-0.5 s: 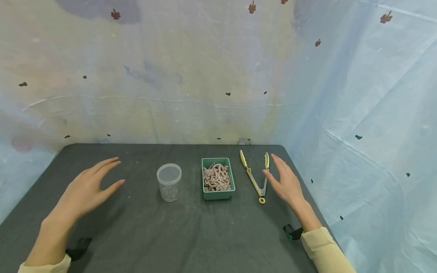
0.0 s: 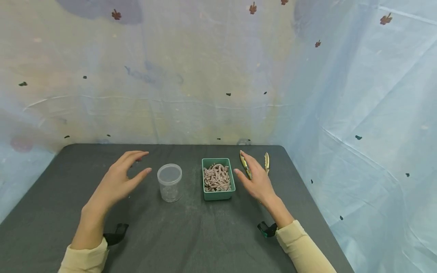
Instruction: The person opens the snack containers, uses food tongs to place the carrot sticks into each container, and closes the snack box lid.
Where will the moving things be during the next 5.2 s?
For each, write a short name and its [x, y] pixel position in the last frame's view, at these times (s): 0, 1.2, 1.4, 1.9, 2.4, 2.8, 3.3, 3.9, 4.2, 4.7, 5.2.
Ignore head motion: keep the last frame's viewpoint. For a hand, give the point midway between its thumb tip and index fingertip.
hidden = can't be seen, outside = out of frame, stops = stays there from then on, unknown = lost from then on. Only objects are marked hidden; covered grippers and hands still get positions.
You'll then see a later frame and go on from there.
left hand: [145, 163] [166, 174] [166, 174] [166, 175] [167, 175] [169, 176] stops
right hand: [235, 161] [171, 181] [170, 180] [169, 180] [169, 180] stops

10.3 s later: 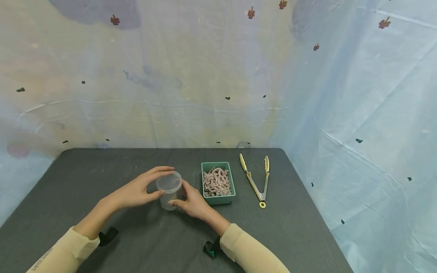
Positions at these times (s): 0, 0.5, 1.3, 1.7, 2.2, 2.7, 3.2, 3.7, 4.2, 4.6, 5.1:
round clear plastic lid: [169, 180] [168, 181] [160, 174] [142, 175] [130, 186] [132, 198] [132, 199] [125, 199] stops
left hand: [167, 182] [167, 184] [158, 176] [141, 177] [128, 189] [129, 197] [131, 194] [144, 172] [154, 163] [160, 172] [167, 182]
right hand: [169, 190] [168, 190] [169, 191] [168, 192] [168, 192] [168, 191] [171, 188] [191, 171] [243, 162] [258, 173] [259, 179]

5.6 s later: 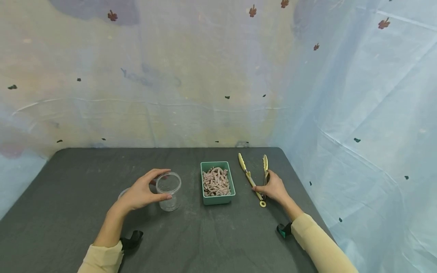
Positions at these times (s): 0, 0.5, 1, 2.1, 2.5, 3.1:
yellow-tipped metal food tongs: [257, 180] [263, 180] [267, 179] [260, 167] [250, 169] [241, 170]
right hand: [259, 178] [263, 177] [265, 177] [257, 167] [247, 169] [237, 172]

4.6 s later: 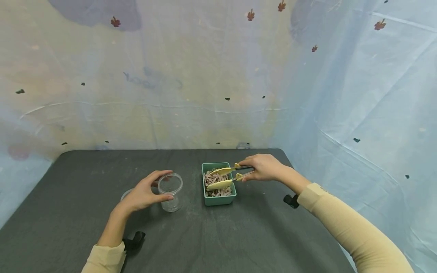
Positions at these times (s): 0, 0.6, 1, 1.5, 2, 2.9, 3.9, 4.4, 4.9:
yellow-tipped metal food tongs: [240, 172] [244, 172] [247, 171] [248, 168] [238, 161] [206, 169] [219, 166] [243, 166] [244, 171]
bunch of pinkish-brown food strips: hidden [213, 177] [213, 174] [212, 169] [199, 162] [167, 180] [173, 205] stops
right hand: [237, 174] [242, 174] [246, 173] [247, 170] [237, 164] [205, 172] [218, 168] [241, 169] [242, 174]

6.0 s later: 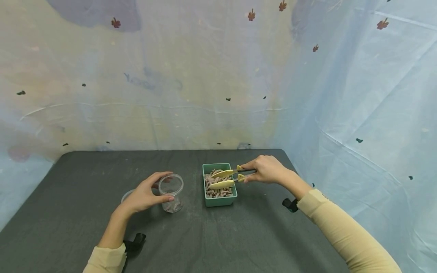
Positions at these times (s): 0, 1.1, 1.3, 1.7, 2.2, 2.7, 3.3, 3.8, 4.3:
yellow-tipped metal food tongs: [242, 173] [246, 170] [247, 167] [247, 163] [240, 159] [221, 160] [206, 165] [205, 168] [204, 173]
bunch of pinkish-brown food strips: [216, 180] [217, 175] [217, 171] [216, 165] [207, 161] [187, 163] [169, 168] [169, 171] [170, 179]
right hand: [239, 176] [245, 173] [245, 170] [246, 165] [239, 162] [221, 163] [205, 167] [203, 170] [203, 176]

